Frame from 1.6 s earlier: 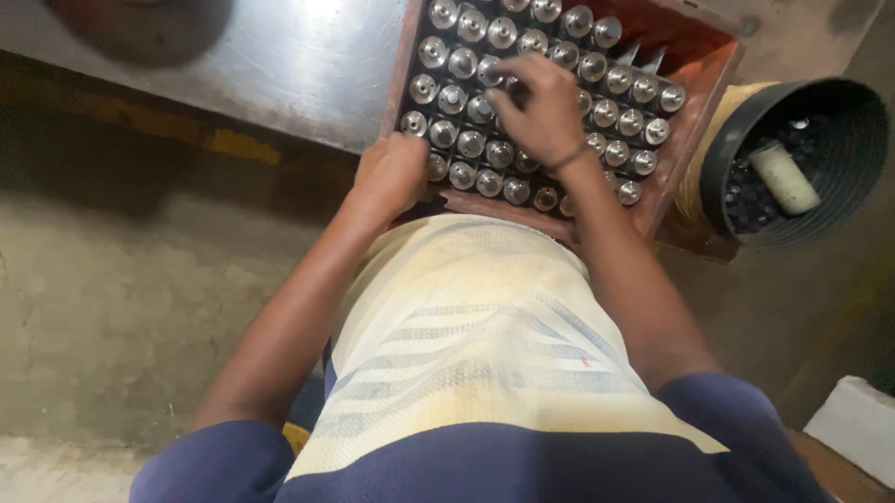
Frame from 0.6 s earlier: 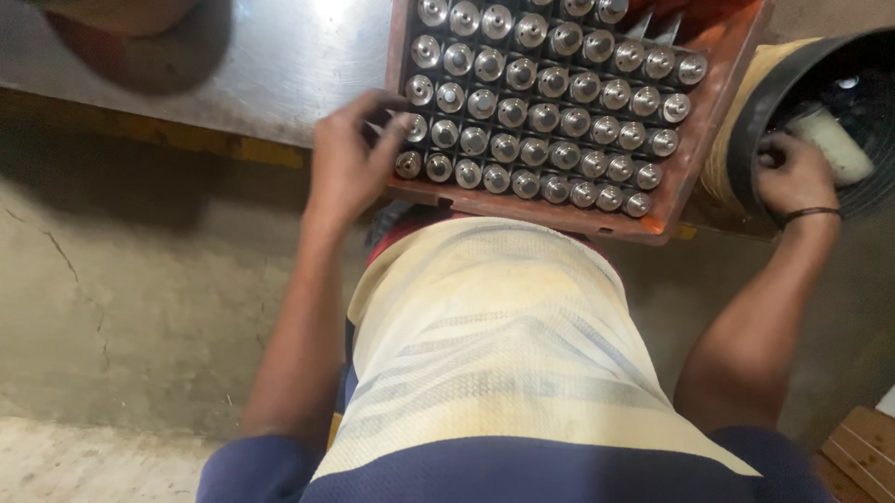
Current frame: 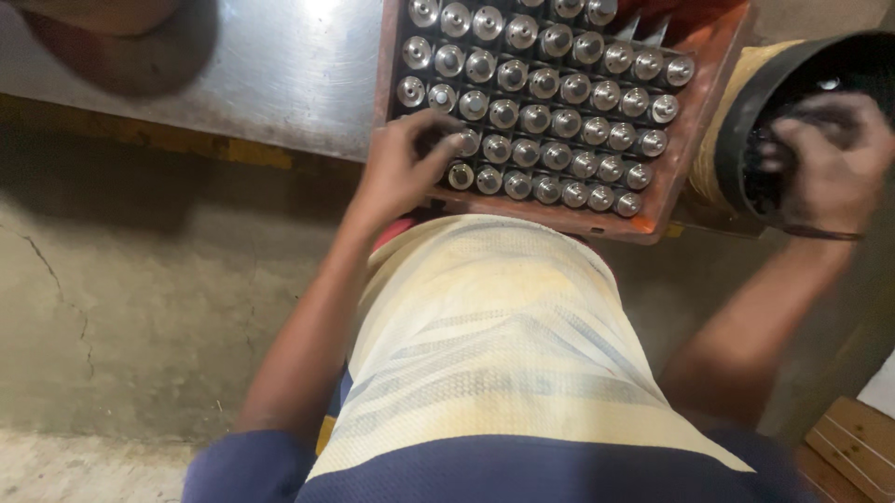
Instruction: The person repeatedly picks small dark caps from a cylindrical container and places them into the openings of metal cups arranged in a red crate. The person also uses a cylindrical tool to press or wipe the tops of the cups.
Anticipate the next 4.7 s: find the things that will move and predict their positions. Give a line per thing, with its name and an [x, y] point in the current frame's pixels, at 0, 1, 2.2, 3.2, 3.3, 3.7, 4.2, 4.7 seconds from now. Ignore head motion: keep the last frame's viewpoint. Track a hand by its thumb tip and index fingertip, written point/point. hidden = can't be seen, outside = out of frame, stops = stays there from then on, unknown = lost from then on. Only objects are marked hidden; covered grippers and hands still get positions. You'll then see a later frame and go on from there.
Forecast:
handful of small dark caps: [825, 133] [565, 93] [580, 15] hidden hidden hidden hidden hidden
left hand: [462, 141]/[459, 128] [487, 72]/[481, 68] [475, 1]/outside outside outside [459, 9]/outside [434, 11]/outside [451, 41]/[455, 21]
right hand: [776, 135]/[794, 122] [532, 101]/[538, 97] [558, 17]/outside outside outside outside [524, 9]/[526, 11] [529, 14]/outside

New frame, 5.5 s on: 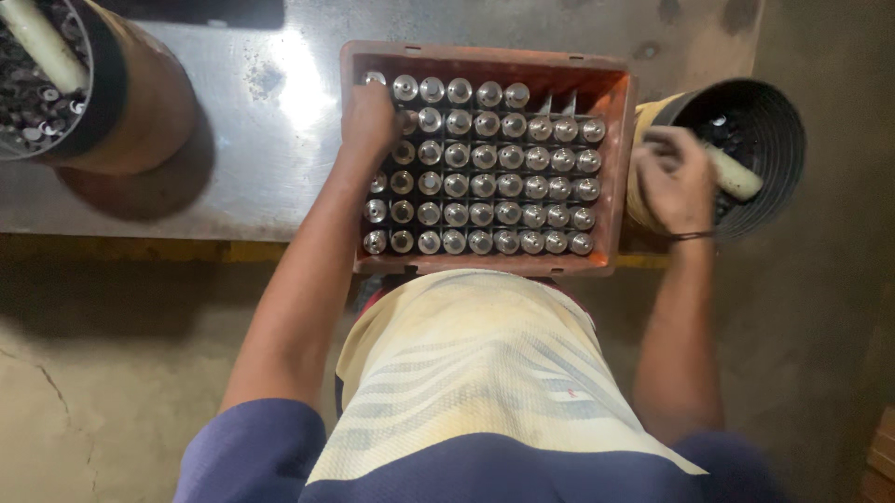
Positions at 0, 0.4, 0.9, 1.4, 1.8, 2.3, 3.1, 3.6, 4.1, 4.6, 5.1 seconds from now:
handful of small dark caps: hidden hidden [700, 170] [474, 198] [431, 180] [399, 188] [394, 177] hidden hidden hidden hidden
left hand: [410, 115]/[386, 102] [411, 118]/[398, 111] [472, 169]/[469, 168] [461, 193]/[474, 191] [424, 184]/[428, 177] [407, 182]/[413, 174] [393, 168]/[402, 165] [395, 167]/[402, 169] [397, 177]/[405, 180] [394, 178]/[401, 178] [392, 186]/[394, 174]
right hand: [639, 154]/[646, 137] [657, 187]/[669, 167] [668, 169]/[669, 162] [471, 210]/[470, 192] [439, 180]/[435, 166] [402, 77]/[404, 67] [391, 166]/[379, 152] [368, 67]/[373, 54] [367, 59]/[379, 42] [375, 58]/[389, 41] [379, 136]/[368, 120]

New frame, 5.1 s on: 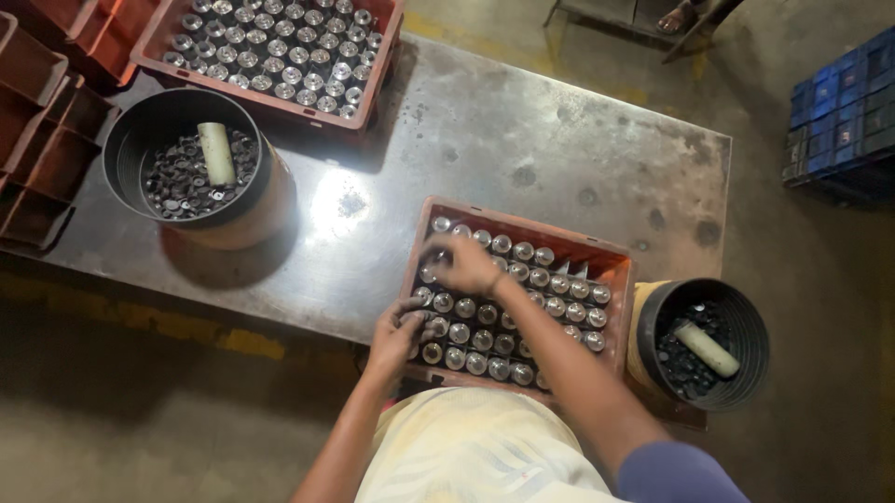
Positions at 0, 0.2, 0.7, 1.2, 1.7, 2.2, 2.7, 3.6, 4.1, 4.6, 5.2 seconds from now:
handful of small dark caps: hidden hidden hidden hidden hidden hidden hidden hidden [494, 317] [423, 317] [364, 324]
left hand: [421, 313]/[424, 303] [428, 319]/[421, 312] [423, 305]/[417, 327] [406, 307]/[407, 317] [417, 291]/[411, 286] [433, 263]/[411, 239] [433, 258]/[409, 245] [451, 267]/[437, 249] [489, 300]/[498, 316] [440, 317]/[437, 312] [382, 318]/[379, 313]
right hand: [425, 272]/[419, 258] [435, 328]/[422, 309] [457, 286]/[450, 273] [430, 253]/[436, 243] [426, 252]/[427, 238] [645, 310]/[653, 301] [645, 345]/[651, 334] [677, 315]/[679, 306] [489, 328]/[490, 311] [474, 340]/[471, 328] [424, 302]/[424, 292]

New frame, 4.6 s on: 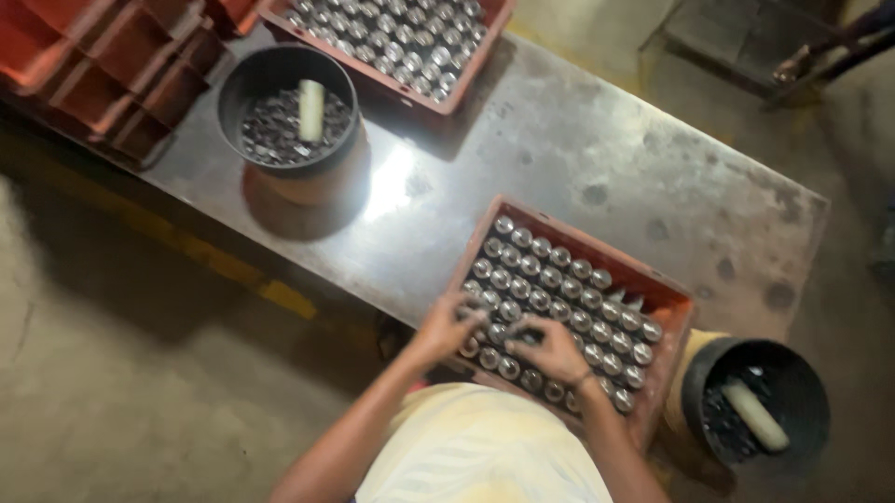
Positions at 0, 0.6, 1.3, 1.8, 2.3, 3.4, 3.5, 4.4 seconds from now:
handful of small dark caps: [466, 313] [408, 305] hidden hidden hidden hidden hidden hidden
left hand: [483, 316]/[480, 311] [427, 304]/[425, 298] [447, 335]/[445, 333] [455, 336]/[434, 318] [453, 341]/[430, 311] [439, 344]/[420, 318] [439, 340]/[420, 314] [446, 329]/[427, 310]
right hand: [511, 348]/[510, 335] [469, 298]/[471, 288] [471, 313]/[475, 300] [455, 322]/[458, 312] [483, 316]/[477, 304] [575, 352]/[584, 345] [602, 342]/[610, 332] [645, 326]/[659, 315]

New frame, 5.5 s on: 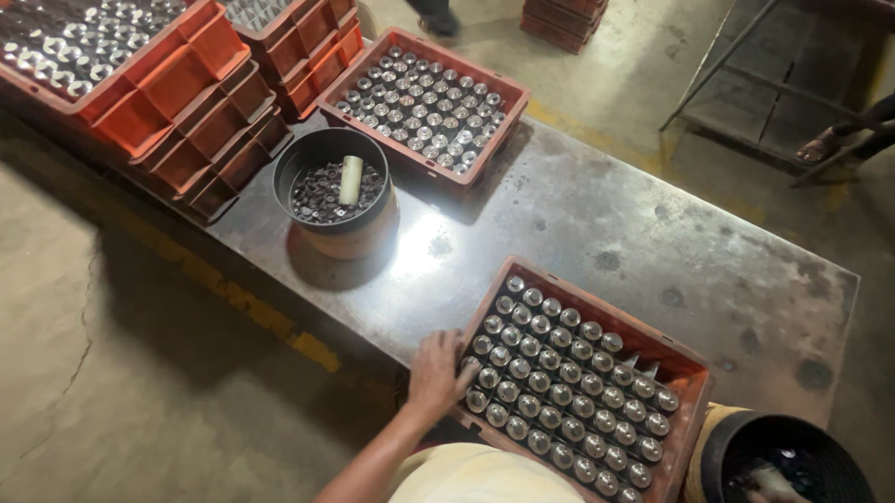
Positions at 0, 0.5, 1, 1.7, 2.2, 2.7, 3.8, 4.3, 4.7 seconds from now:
handful of small dark caps: hidden [585, 426] [554, 400] hidden hidden hidden hidden hidden hidden
left hand: [479, 371]/[461, 340] [580, 401]/[588, 427] [570, 408]/[565, 402] [599, 413]/[604, 408] [569, 433]/[592, 413] [570, 421]/[587, 407] [603, 421]/[582, 398] [595, 427]/[582, 408] [607, 424]/[600, 410]
right hand: [754, 460]/[765, 456] [570, 435]/[578, 420] [618, 454]/[615, 439] [619, 427]/[624, 414] [628, 420]/[631, 408] [628, 447]/[630, 433] unknown

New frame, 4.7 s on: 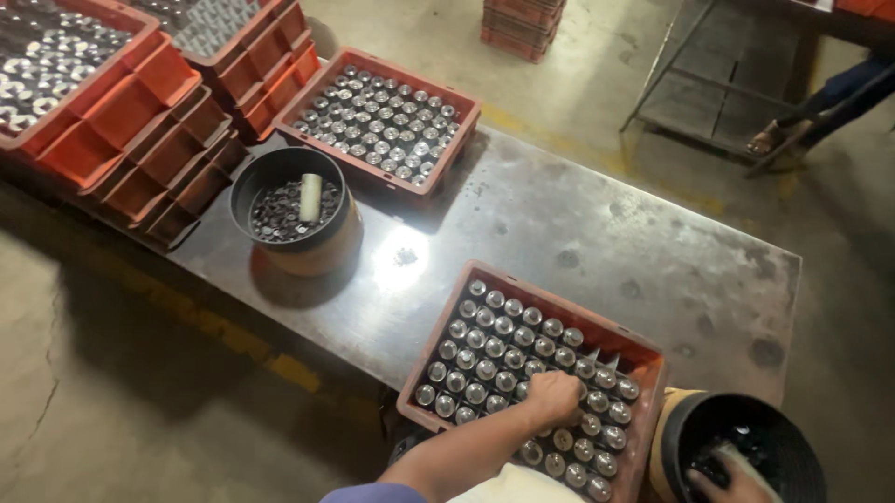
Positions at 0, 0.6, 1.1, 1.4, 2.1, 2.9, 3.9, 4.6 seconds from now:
left hand: [579, 419]/[572, 406] [578, 415]/[577, 399] [596, 402]/[603, 421] [588, 419]/[589, 425] [588, 433]/[569, 426] stops
right hand: [682, 463]/[706, 431] [698, 453]/[705, 455] [592, 426]/[598, 416] [590, 429]/[595, 425] [595, 444]/[600, 433] [588, 424]/[596, 414] [581, 461]/[584, 444] [589, 456]/[581, 432]

